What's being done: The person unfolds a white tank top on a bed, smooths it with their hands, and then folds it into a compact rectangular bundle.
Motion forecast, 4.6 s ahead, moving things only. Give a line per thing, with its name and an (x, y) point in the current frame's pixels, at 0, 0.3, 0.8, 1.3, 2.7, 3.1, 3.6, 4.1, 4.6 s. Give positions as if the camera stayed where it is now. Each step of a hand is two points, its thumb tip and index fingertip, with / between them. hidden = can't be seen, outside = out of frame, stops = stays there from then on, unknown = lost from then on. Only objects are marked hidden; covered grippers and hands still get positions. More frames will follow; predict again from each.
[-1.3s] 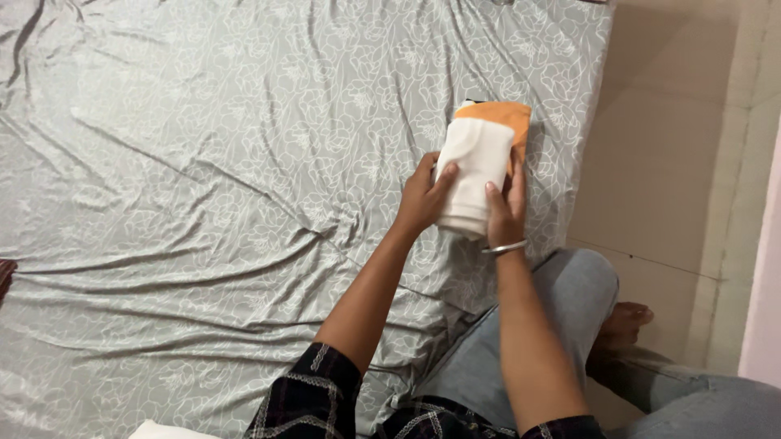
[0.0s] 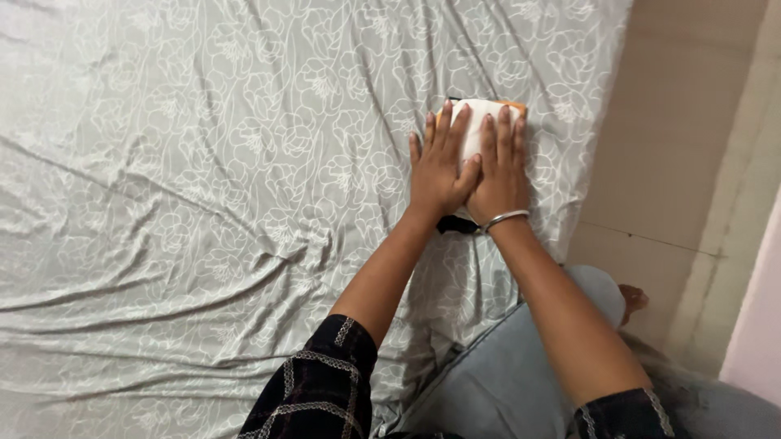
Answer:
folded white tank top: (481, 156) (481, 156) (481, 156) (481, 156) (582, 150) outside hidden hidden hidden
left hand: (477, 160)/(462, 109) (471, 158)/(456, 108) (469, 161)/(454, 112) (465, 165)/(452, 125) (555, 137)/(554, 97) outside unknown
right hand: (470, 161)/(490, 117) (464, 159)/(483, 115) (466, 162)/(483, 120) (463, 165)/(487, 130) (727, 77)/(611, 85) unknown

